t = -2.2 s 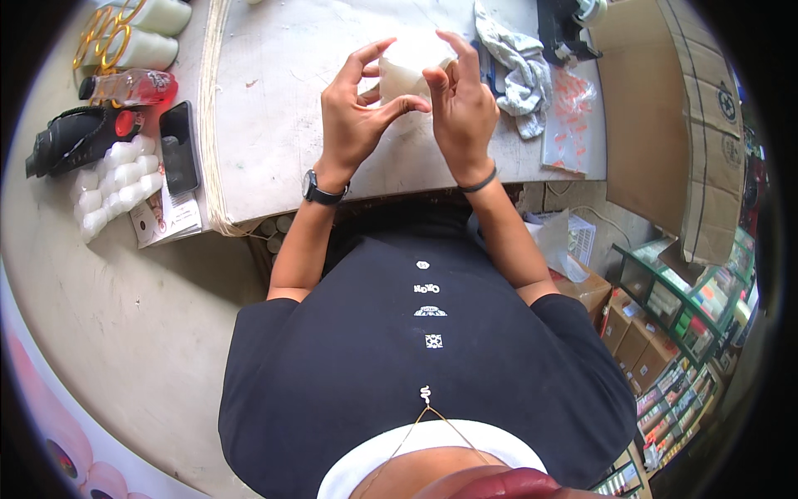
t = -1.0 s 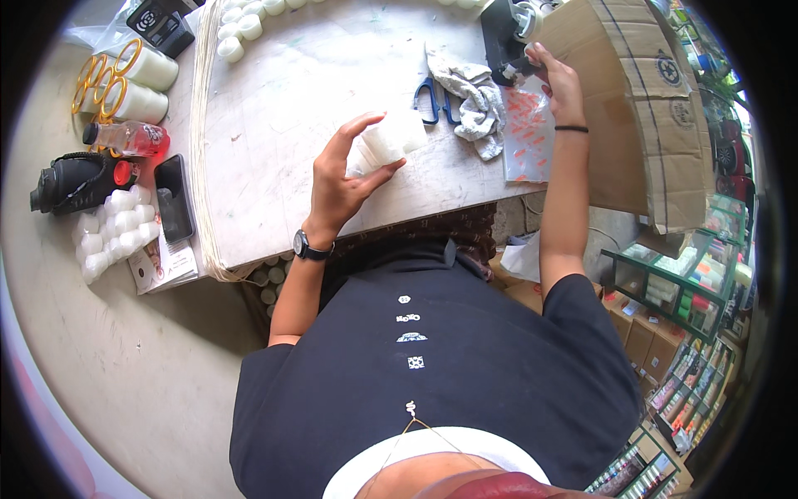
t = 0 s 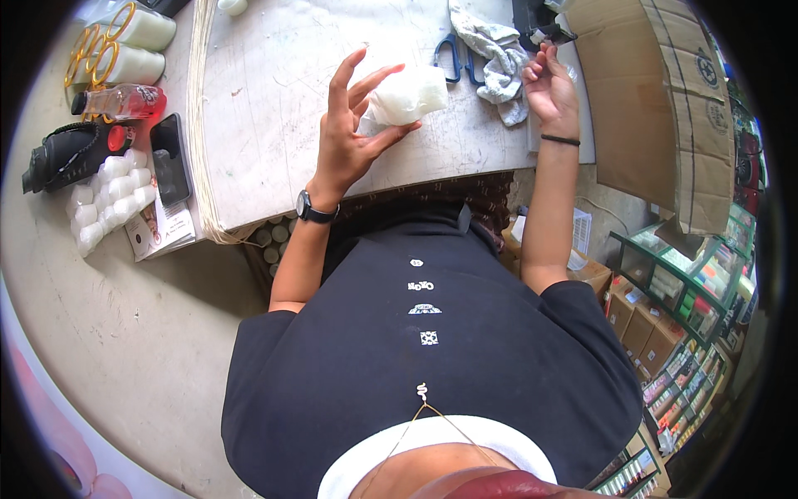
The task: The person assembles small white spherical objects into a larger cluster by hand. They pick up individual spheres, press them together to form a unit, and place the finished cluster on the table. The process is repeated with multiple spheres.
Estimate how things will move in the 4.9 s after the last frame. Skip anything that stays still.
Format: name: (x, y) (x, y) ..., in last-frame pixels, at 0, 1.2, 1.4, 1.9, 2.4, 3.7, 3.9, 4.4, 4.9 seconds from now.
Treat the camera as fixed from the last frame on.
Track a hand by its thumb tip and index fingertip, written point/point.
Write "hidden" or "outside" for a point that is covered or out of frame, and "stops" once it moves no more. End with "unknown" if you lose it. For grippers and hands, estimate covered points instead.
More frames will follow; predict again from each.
plastic-wrapped pack of white candles: (407, 96) (414, 98) (412, 98) (411, 99) (412, 101) (424, 96) (406, 87) (398, 70) (407, 78)
left hand: (415, 128)/(364, 50) (423, 130)/(406, 84) (422, 130)/(401, 82) (424, 130)/(373, 65) (421, 130)/(405, 77) (424, 126)/(418, 88) (406, 114)/(393, 71) (400, 117)/(380, 49) (412, 110)/(392, 51)
right hand: (556, 48)/(543, 46) (549, 46)/(534, 48) (555, 56)/(548, 63) (475, 85)/(451, 87) (438, 99)/(419, 105) (424, 116)/(435, 148) (405, 104)/(427, 126) (395, 109)/(427, 26) (415, 112)/(465, 26)

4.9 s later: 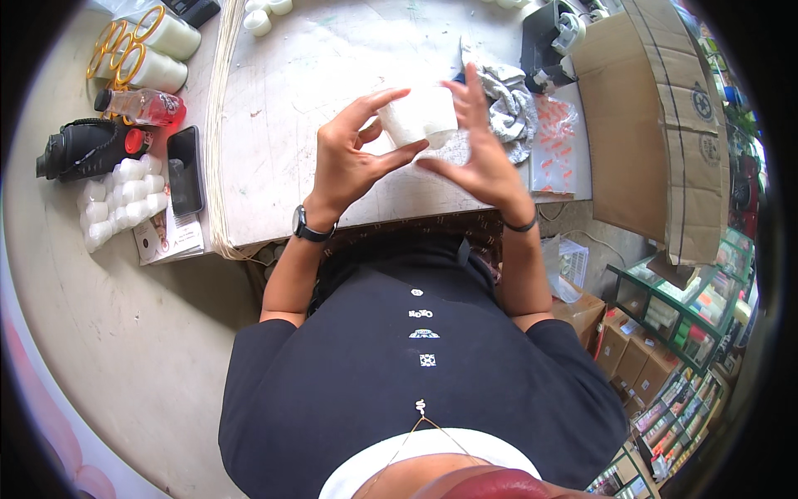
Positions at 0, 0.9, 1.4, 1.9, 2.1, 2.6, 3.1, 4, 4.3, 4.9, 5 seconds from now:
plastic-wrapped pack of white candles: (419, 117) (387, 127) (423, 116) (430, 122) (429, 125) (434, 127) (430, 130) (427, 134) (419, 129) (411, 121) (411, 121)
left hand: (421, 147)/(407, 90) (407, 149)/(394, 99) (443, 142)/(421, 72) (447, 152)/(427, 79) (450, 152)/(428, 91) (447, 153)/(444, 119) (437, 154)/(434, 127) (437, 177)/(397, 108) (425, 165)/(404, 123) (422, 155)/(400, 117) (421, 152)/(399, 116)
right hand: (424, 149)/(475, 69) (579, 60)/(571, 65) (560, 101)/(560, 110) (464, 115)/(470, 119) (454, 117)/(465, 119) (464, 122)/(481, 123) (452, 124)/(473, 136) (542, 100)/(451, 94) (588, 83)/(576, 80) (582, 60)/(574, 58) (576, 72)/(569, 76)

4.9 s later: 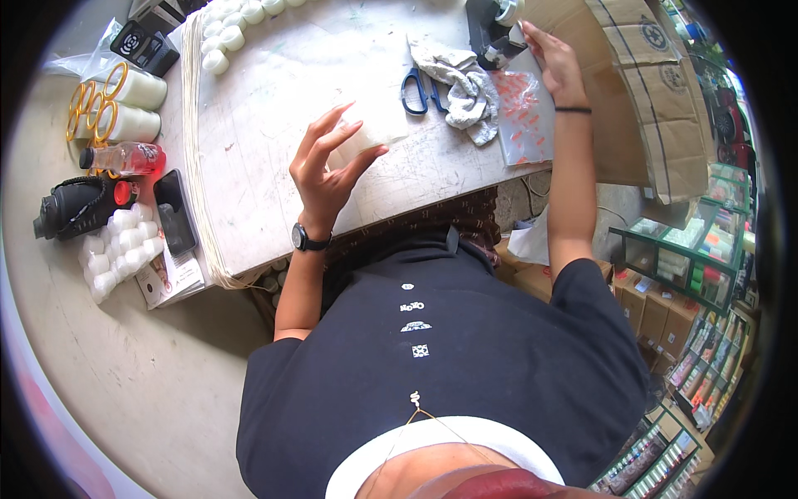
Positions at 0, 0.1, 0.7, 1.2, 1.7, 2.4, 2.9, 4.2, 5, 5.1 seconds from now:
plastic-wrapped pack of white candles: (369, 124) (369, 123) (377, 128) (385, 128) (391, 130) (374, 122) (378, 114) (377, 133) stops
left hand: (387, 153)/(357, 122) (386, 151)/(357, 121) (399, 150)/(344, 97) (406, 152)/(379, 112) (406, 154)/(392, 128) (394, 157)/(347, 118) (386, 149)/(390, 124) (380, 153)/(365, 107) (384, 155)/(366, 110) (386, 156)/(368, 112)
right hand: (530, 27)/(523, 28) (525, 40)/(520, 46) (489, 85)/(483, 87) (405, 122)/(415, 115) (410, 130)/(428, 125) (415, 90)/(371, 87) (467, 74)/(417, 62) (517, 60)/(512, 67) (415, 128)/(422, 118) (410, 133)/(418, 119)

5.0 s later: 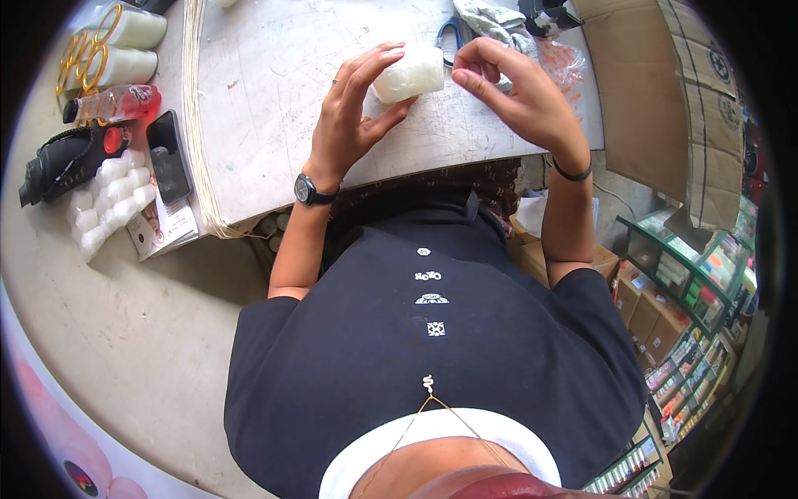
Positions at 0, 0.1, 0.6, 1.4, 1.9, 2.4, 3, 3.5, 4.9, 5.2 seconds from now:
plastic-wrapped pack of white candles: (408, 74) (410, 74) (409, 74) (396, 64) (377, 63) (391, 88) (383, 92) (374, 90) (346, 92) (380, 86)
left hand: (412, 105)/(400, 53) (415, 106)/(402, 55) (415, 107)/(415, 72) (399, 106)/(399, 81) (405, 114)/(321, 4) (408, 105)/(385, 46) (396, 103)/(386, 46) (396, 86)/(379, 43) (337, 61)/(353, 27) (368, 60)/(373, 28)
right hand: (455, 81)/(462, 72) (449, 86)/(459, 73) (429, 90)/(454, 76) (419, 80)/(425, 30) (418, 112)/(421, 7) (401, 84)/(399, 65) (405, 60)/(411, 47) (400, 71)/(398, 57) (379, 75)/(358, 45) (411, 80)/(413, 40)

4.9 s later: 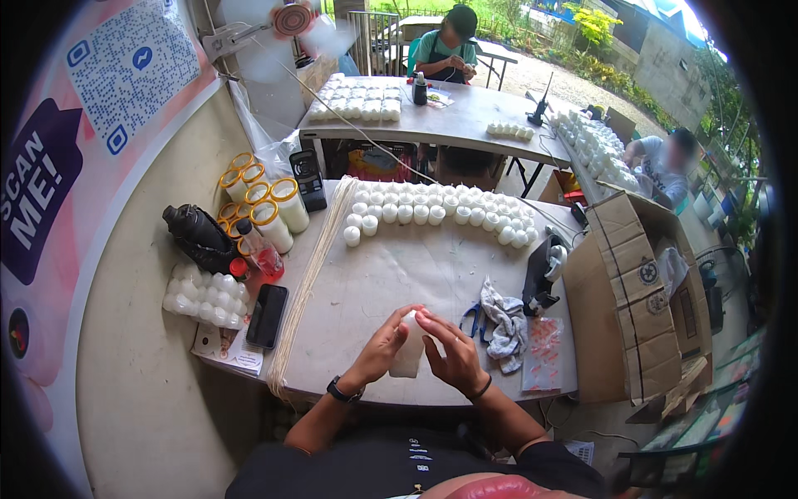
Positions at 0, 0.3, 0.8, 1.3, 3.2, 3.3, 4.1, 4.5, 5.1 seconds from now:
plastic-wrapped pack of white candles: (408, 343) (426, 345) (445, 336) stops
left hand: (410, 326)/(421, 307) (424, 330)/(431, 311) (451, 354)/(438, 313) (454, 355)/(434, 314) (457, 357)/(464, 336) (455, 358)/(464, 337) (452, 348)/(456, 325) stops
right hand: (426, 339)/(423, 322) (442, 346)/(448, 326) (562, 283)/(557, 288) (556, 290)/(552, 296) (466, 356)/(457, 363) (467, 354)/(458, 363) (570, 297)/(565, 296) (567, 273)/(564, 273) (501, 323)/(490, 328)

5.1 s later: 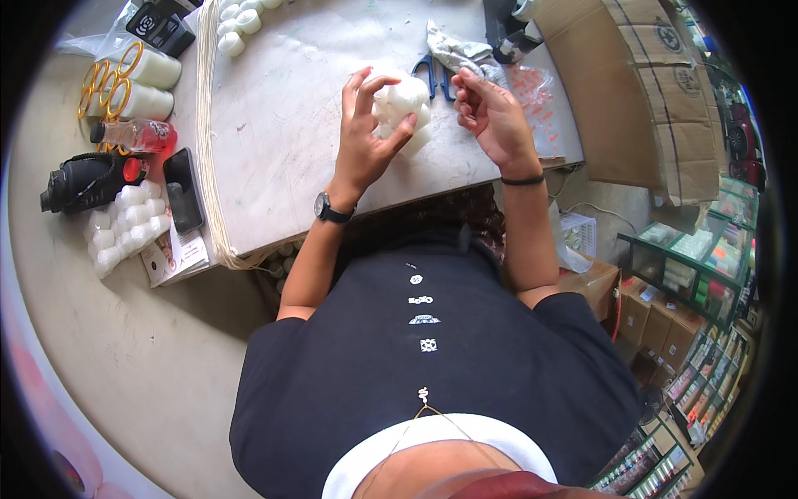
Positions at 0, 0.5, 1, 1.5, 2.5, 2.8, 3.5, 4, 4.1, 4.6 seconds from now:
left hand: (416, 120)/(397, 80) (427, 131)/(414, 87) (423, 129)/(417, 87) (421, 125)/(420, 87) (408, 129)/(382, 88) (423, 132)/(409, 97) (421, 132)/(415, 98) (424, 126)/(421, 85) (424, 126)/(421, 81) (424, 131)/(423, 90)
right hand: (469, 70)/(455, 79) (438, 95)/(429, 113) (439, 111)/(424, 117) (430, 112)/(450, 113) (550, 49)/(538, 52) (527, 21)/(519, 34) (514, 49)/(505, 58) (498, 49)/(486, 57) (491, 54)/(477, 64) (442, 100)/(436, 120)

